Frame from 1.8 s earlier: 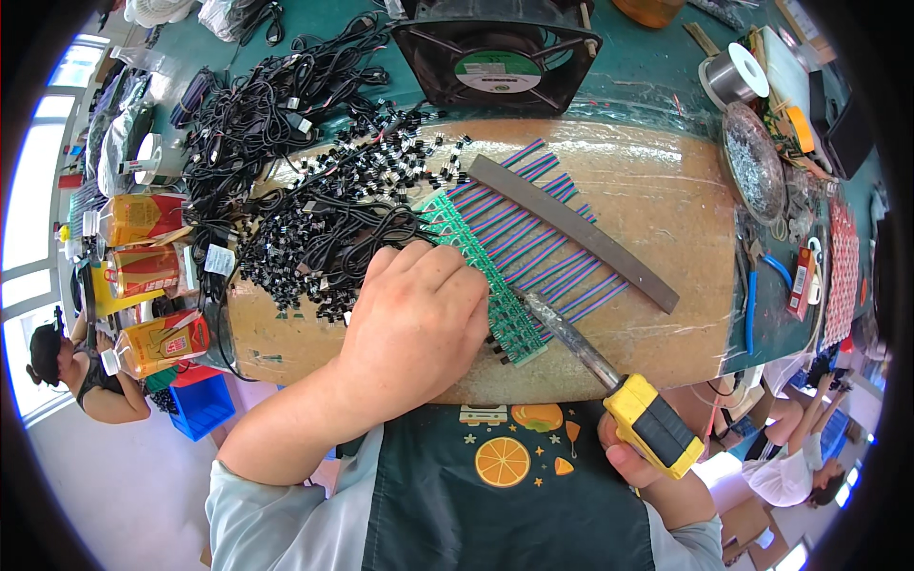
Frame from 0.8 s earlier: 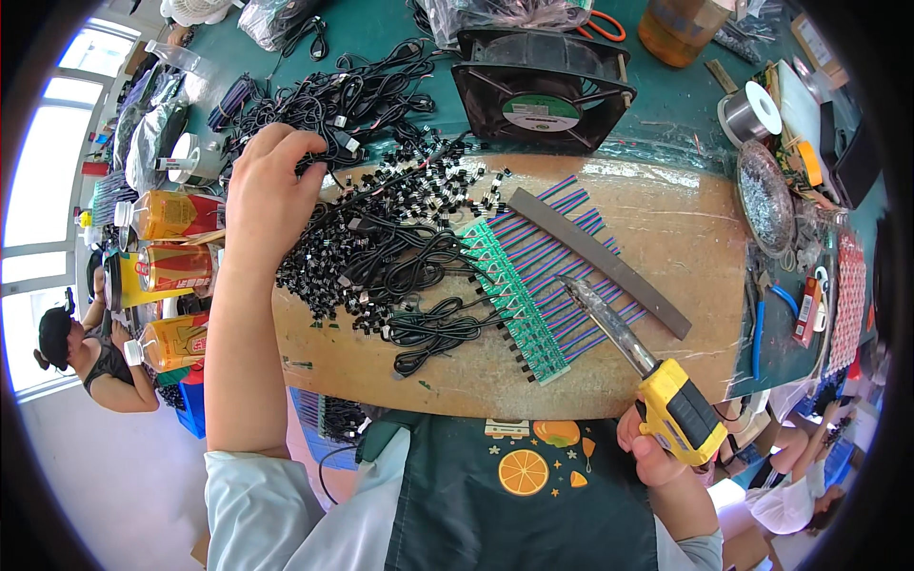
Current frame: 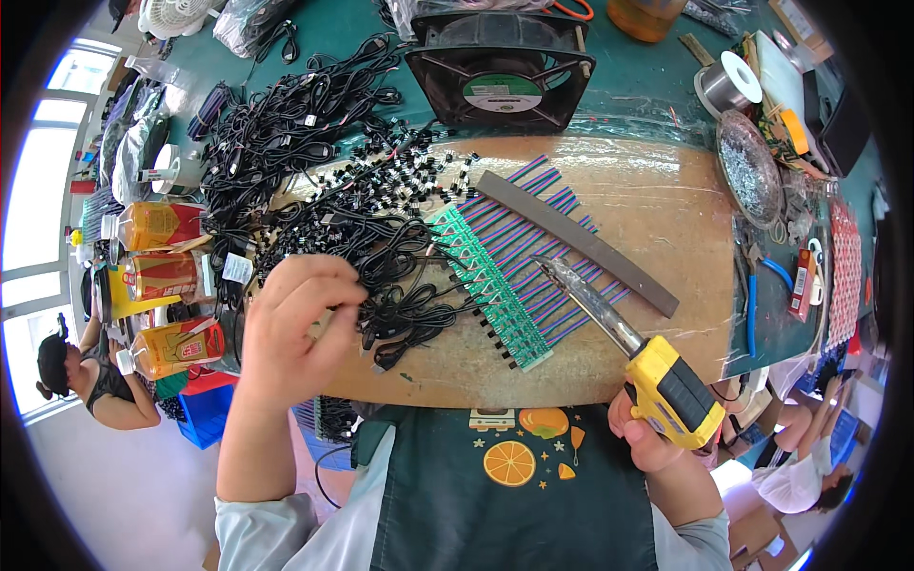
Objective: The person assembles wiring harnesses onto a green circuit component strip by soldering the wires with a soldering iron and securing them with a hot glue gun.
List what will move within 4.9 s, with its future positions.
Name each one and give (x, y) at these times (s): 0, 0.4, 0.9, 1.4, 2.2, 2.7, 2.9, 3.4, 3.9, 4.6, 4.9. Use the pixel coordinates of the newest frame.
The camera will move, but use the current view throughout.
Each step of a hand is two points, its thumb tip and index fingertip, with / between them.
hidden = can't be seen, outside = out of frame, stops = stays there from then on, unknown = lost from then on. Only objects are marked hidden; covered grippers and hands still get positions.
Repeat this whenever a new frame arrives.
yellow soldering gun: (656, 368) (653, 368) (652, 369) (650, 371) (648, 386) (622, 405) (622, 404) (636, 408) (632, 411) (627, 410) (637, 412)
coiled black USB cable: (350, 307) (418, 299) hidden hidden hidden hidden hidden hidden hidden hidden hidden
left hand: (352, 315)/(357, 303) (438, 296)/(424, 279) (405, 342)/(427, 322) (474, 328)/(488, 312) (471, 334)/(485, 319) (476, 334)/(486, 320) (477, 333)/(487, 319) stops
right hand: (617, 424)/(616, 416) (615, 423)/(617, 410) (613, 425)/(615, 413) (605, 429)/(619, 426) (603, 443)/(611, 431) (596, 454)/(602, 415) (598, 446)/(609, 431) (602, 457)/(603, 424) stops

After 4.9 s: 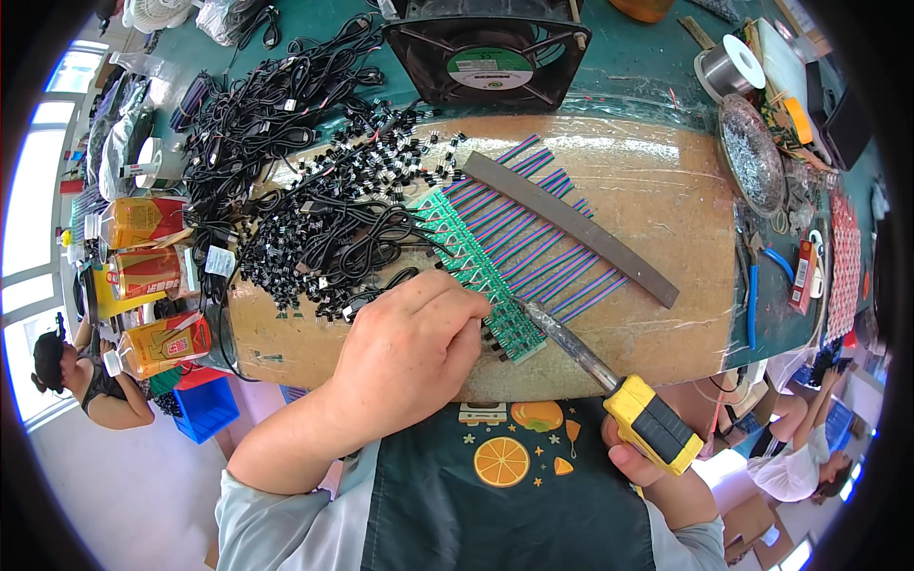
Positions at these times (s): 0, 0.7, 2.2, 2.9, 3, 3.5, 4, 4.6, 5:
yellow soldering gun: (634, 404) (662, 369) (645, 367) (642, 371) (642, 372) (635, 392) (623, 405) (622, 405) (631, 407)
left hand: (470, 321)/(479, 309) (248, 210)/(252, 190) (457, 304)/(457, 289) (464, 335)/(485, 316) (466, 335)/(485, 317) (468, 327)/(481, 314) (470, 322)/(480, 310) stops
right hand: (601, 451)/(598, 422) (618, 422)/(623, 410) (604, 424)/(615, 422) (599, 429)/(611, 426) (600, 429)/(612, 425) (603, 439)/(607, 415) (600, 446)/(616, 438) (598, 444)/(611, 432) (603, 448)/(617, 438)

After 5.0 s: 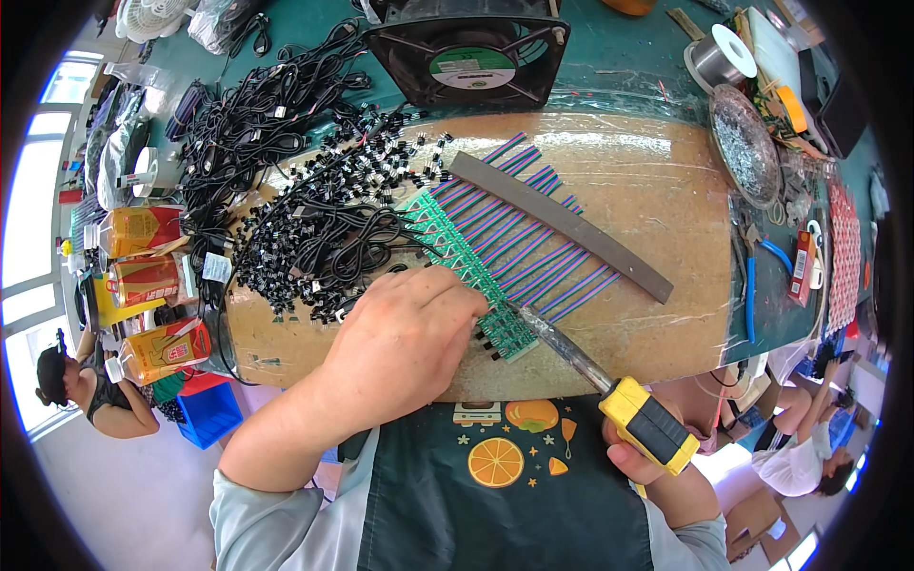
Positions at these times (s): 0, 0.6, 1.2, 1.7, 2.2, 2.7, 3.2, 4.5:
yellow soldering gun: (628, 404) (625, 409) (622, 407) (632, 411) (624, 410) (624, 413) (634, 411) (685, 350)
left hand: (463, 320)/(475, 310) (458, 325)/(480, 314) (461, 324)/(479, 312) (459, 325)/(480, 312) (459, 319)/(481, 309) (464, 317)/(483, 307) (464, 321)/(483, 309) (240, 292)/(217, 261)
right hand: (601, 446)/(615, 436) (599, 456)/(601, 421) (593, 455)/(604, 419) (601, 459)/(601, 421) (595, 459)/(597, 422) (594, 461)/(599, 421) (601, 462)/(600, 421) (634, 423)/(644, 341)

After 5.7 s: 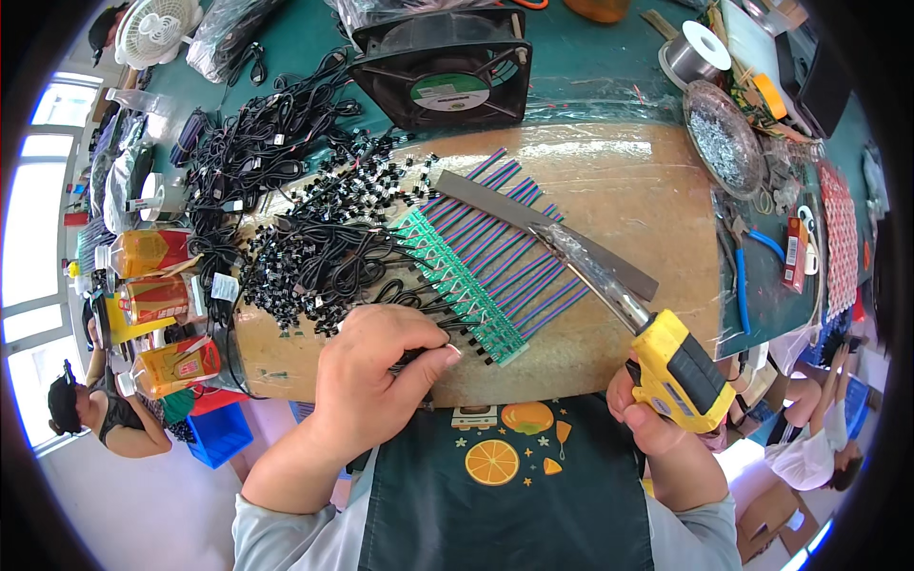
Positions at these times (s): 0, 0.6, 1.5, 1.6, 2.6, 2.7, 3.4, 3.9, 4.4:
yellow soldering gun: (665, 347) (597, 375) (562, 352) (557, 356) (587, 365) (590, 369) (609, 415) (610, 413) (620, 414)
left hand: (451, 355)/(439, 343) (476, 365)/(477, 355) (506, 439)/(535, 432) (506, 440)/(534, 432) (468, 345)/(475, 334) (470, 346)/(476, 337) stops
right hand: (614, 409)/(618, 380) (563, 437)/(567, 391) (546, 426)/(546, 373) (543, 429)/(543, 374) (555, 431)/(563, 385) (560, 433)/(565, 389) (587, 464)/(588, 424) (585, 457)/(597, 422) (594, 462)/(599, 420)

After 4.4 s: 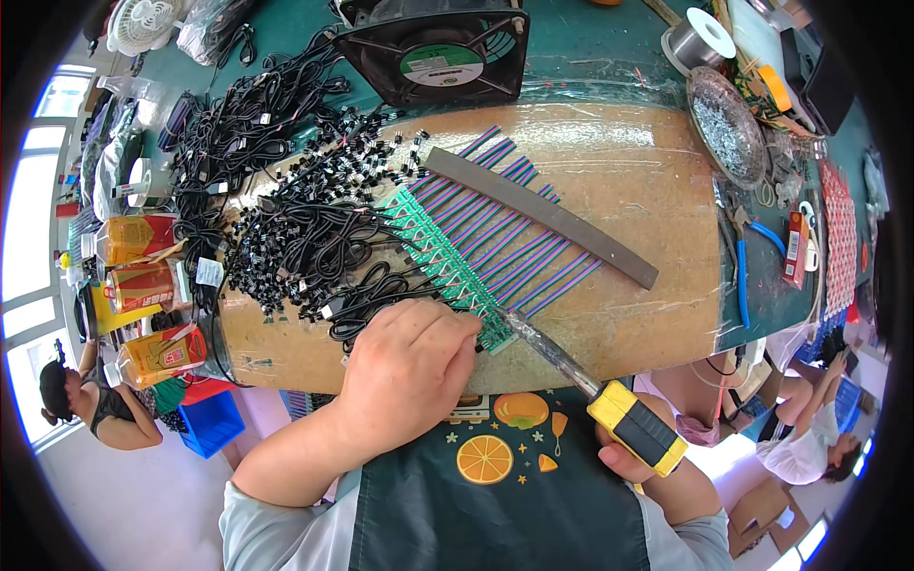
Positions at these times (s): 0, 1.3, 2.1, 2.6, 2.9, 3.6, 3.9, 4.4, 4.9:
yellow soldering gun: (615, 407) (613, 409) (645, 396) (642, 389) (640, 391) (635, 393) (634, 395) (632, 394) (627, 399)
coiled black USB cable: hidden hidden hidden hidden (209, 192) (420, 378) (434, 352) (431, 332) hidden
right hand: (588, 456)/(594, 412) (586, 457)/(598, 420) (603, 450)/(617, 444) (602, 441)/(613, 432) (600, 442)/(612, 436) (594, 440)/(608, 438) (600, 439)/(613, 440) (599, 440)/(609, 437) (595, 448)/(597, 426)

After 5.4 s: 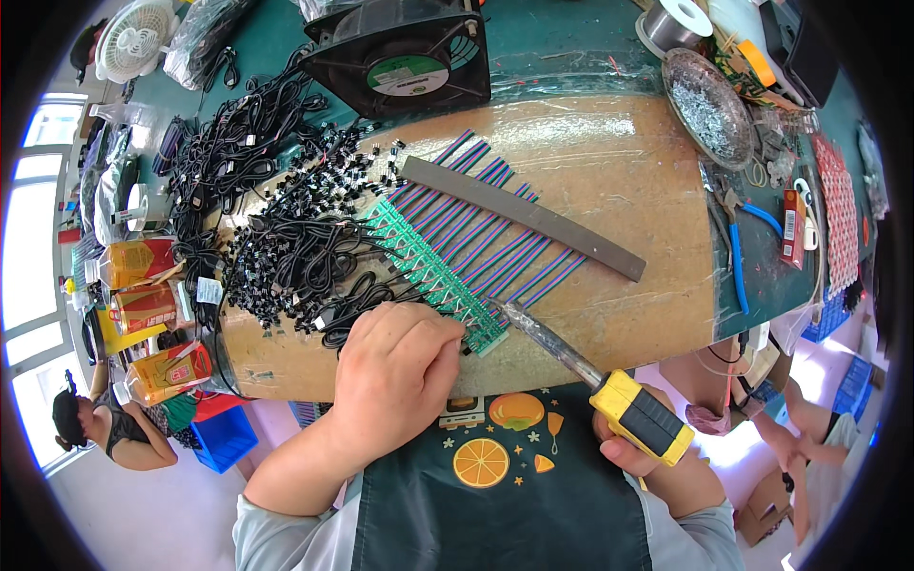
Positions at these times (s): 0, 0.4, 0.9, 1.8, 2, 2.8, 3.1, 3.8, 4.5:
yellow soldering gun: (620, 397) (620, 398) (614, 401) (621, 403) (620, 407) (616, 409) (616, 409) (641, 390) (644, 386)
right hand: (592, 451)/(587, 411) (592, 452)/(591, 408) (592, 454)/(594, 407) (594, 456)/(600, 415) (597, 457)/(600, 417) (594, 458)/(603, 419) (594, 458)/(603, 419) (609, 444)/(622, 437) (609, 436)/(620, 433)

